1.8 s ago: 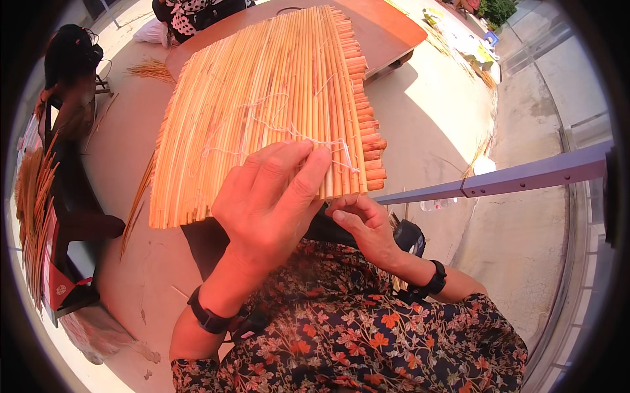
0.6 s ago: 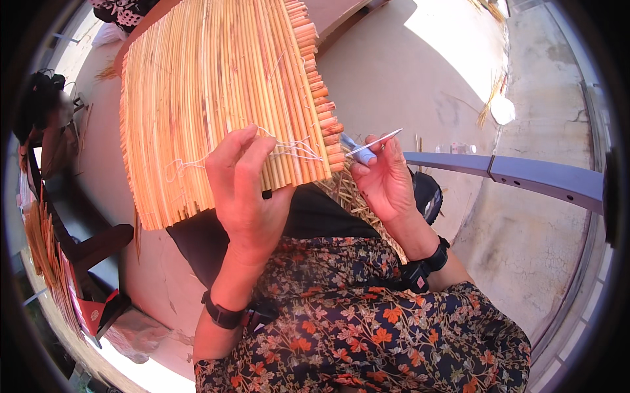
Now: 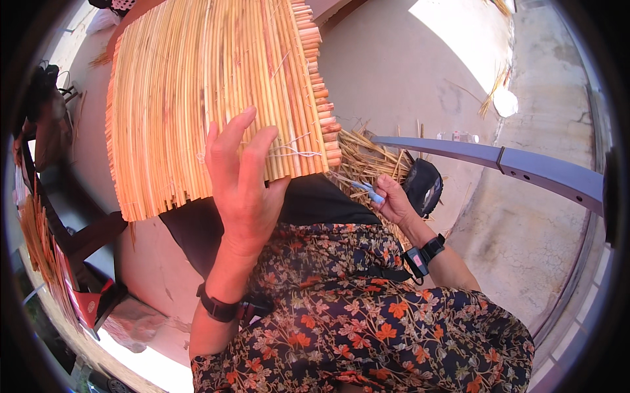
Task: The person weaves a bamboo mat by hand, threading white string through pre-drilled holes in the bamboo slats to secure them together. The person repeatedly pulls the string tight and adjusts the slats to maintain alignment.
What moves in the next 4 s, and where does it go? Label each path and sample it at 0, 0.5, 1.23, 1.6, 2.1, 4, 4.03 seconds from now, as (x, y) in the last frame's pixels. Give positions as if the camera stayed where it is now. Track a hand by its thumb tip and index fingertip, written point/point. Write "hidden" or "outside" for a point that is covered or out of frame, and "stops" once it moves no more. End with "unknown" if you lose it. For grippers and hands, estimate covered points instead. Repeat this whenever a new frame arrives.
bamboo slat mat: (215, 93) (218, 91) (216, 100) (215, 101) (189, 100) (192, 123) (192, 120)
long metal needle: (356, 184) (351, 151) hidden hidden hidden hidden hidden
left hand: (278, 161)/(271, 131) (280, 158)/(275, 126) (282, 161)/(291, 131) (282, 163)/(298, 131) (296, 166)/(294, 123) (118, 214)/(114, 212) (116, 214)/(107, 212)
right hand: (380, 178)/(380, 185) (370, 160)/(366, 164) (352, 159)/(355, 163) (333, 144)/(321, 143) (338, 126)/(333, 117) (336, 122)/(329, 120) (335, 124)/(329, 122)

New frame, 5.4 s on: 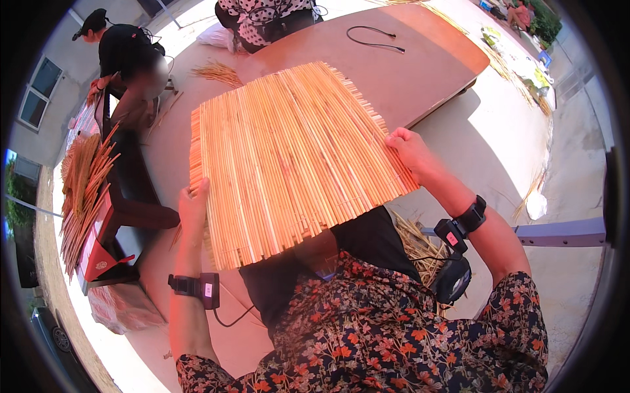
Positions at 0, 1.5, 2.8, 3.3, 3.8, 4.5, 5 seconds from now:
bamboo slat mat: (293, 162) (288, 152) (284, 159) (278, 168) (283, 160) (284, 163) (303, 177)
left hand: (204, 179)/(193, 186) (193, 151)/(184, 163) (287, 224)/(266, 188) (307, 239)/(270, 201) (334, 233)/(310, 187) (322, 245)/(315, 208) (328, 227)/(334, 206)
right hand: (387, 138)/(389, 145) (396, 149)/(399, 153) (400, 160)/(402, 162) (401, 159)/(403, 162) (392, 167)/(395, 169) (383, 167)/(383, 168) (379, 169)/(377, 177)

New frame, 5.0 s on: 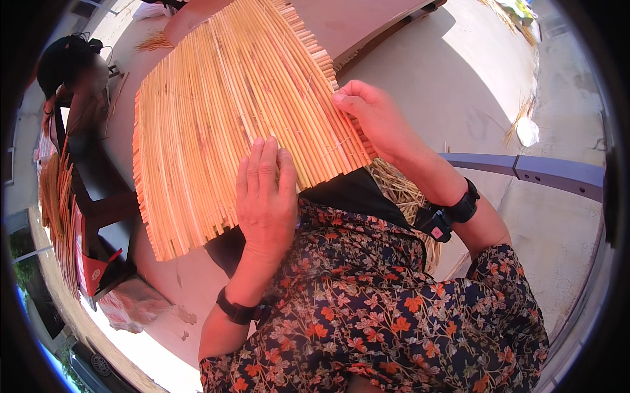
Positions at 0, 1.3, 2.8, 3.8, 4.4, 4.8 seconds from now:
bamboo slat mat: (241, 123) (87, 133) (95, 186) (203, 168) (218, 170) (220, 167)
long metal needle: hidden (44, 185) (23, 194) hidden hidden hidden
left hand: (283, 175)/(284, 149) (55, 214)/(34, 177) (68, 245)/(32, 210) (247, 231)/(252, 206) (270, 236)/(289, 210) (274, 242)/(296, 208)
right hand: (337, 94)/(336, 105) (78, 169)/(93, 158) (59, 200)/(43, 184) (310, 202)/(290, 202) (333, 207)/(310, 206) (338, 211)/(312, 206)

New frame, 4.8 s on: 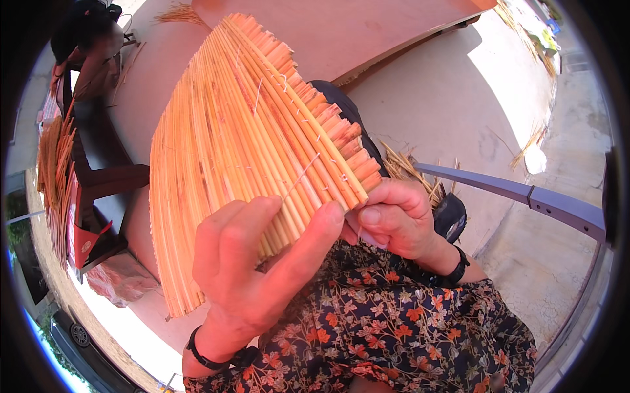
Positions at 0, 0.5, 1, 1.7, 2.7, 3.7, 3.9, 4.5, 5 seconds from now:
bamboo slat mat: (248, 152) (243, 151) (247, 155) (253, 155) (252, 153) (246, 150) (247, 152) (246, 161) (232, 168)
left hand: (294, 239)/(331, 209) (298, 222)/(324, 196) (298, 238)/(330, 218) (303, 250)/(324, 230) (307, 251)/(330, 227) (292, 230)/(321, 203) (299, 233)/(327, 201) (300, 235)/(330, 198) (290, 238)/(318, 208)
right hand: (366, 215)/(341, 206) (354, 209)/(335, 200) (358, 216)/(338, 212) (349, 226)/(338, 217) (354, 222)/(332, 200) (369, 195)/(330, 177) (362, 180)/(326, 172) (364, 185)/(324, 147) (367, 173)/(359, 140)

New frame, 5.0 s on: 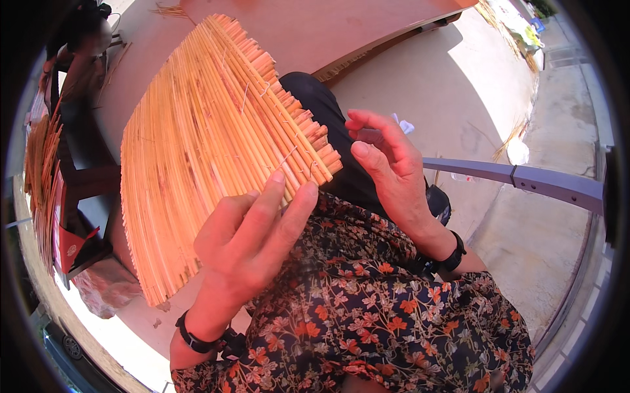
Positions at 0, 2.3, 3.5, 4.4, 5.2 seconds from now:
bamboo slat mat: (217, 147) (213, 136) (216, 167) (216, 185) (208, 191)
long metal needle: (311, 170) hidden (319, 125) hidden hidden
white string: hidden (268, 107) (228, 139) (225, 161) (219, 165)
left hand: (275, 221)/(304, 185) (303, 129)/(307, 132) (296, 205)/(305, 173) (272, 233)/(285, 203) (282, 238)/(290, 208)
right hand: (352, 152)/(343, 122) outside (330, 123)/(327, 125) (369, 206)/(341, 203) (354, 213)/(357, 210)

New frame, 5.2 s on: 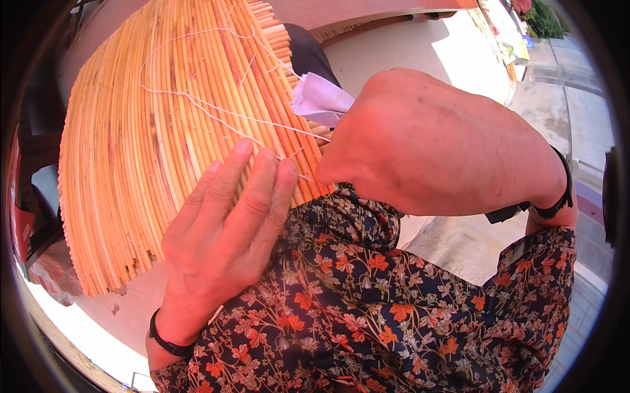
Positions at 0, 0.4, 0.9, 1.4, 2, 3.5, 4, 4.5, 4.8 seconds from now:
bamboo slat mat: (177, 133) (174, 138) (175, 143) (185, 144) (121, 160) (189, 96) (207, 136) (232, 138) (244, 136)
long metal needle: hidden hidden hidden hidden hidden (325, 110) (338, 142) hidden hidden
white string: (197, 100) (209, 104) (195, 116) (198, 125) (162, 115) hidden (278, 183) (287, 184) (296, 180)
left hand: (266, 206)/(279, 168) (265, 212)/(278, 173) (266, 213)/(276, 175) (250, 212)/(261, 179) (207, 216)/(233, 165) (238, 109)/(281, 86) (243, 140)/(272, 106) (263, 140)/(278, 107) (259, 139)/(276, 110)
right hand: (366, 175)/(370, 172) (332, 171)/(344, 165) (343, 162)/(353, 159) (329, 157)/(331, 151) (279, 150)/(280, 147) (343, 106)/(330, 108) (345, 137)/(332, 139) (349, 150)/(352, 139) (347, 144)/(338, 135)

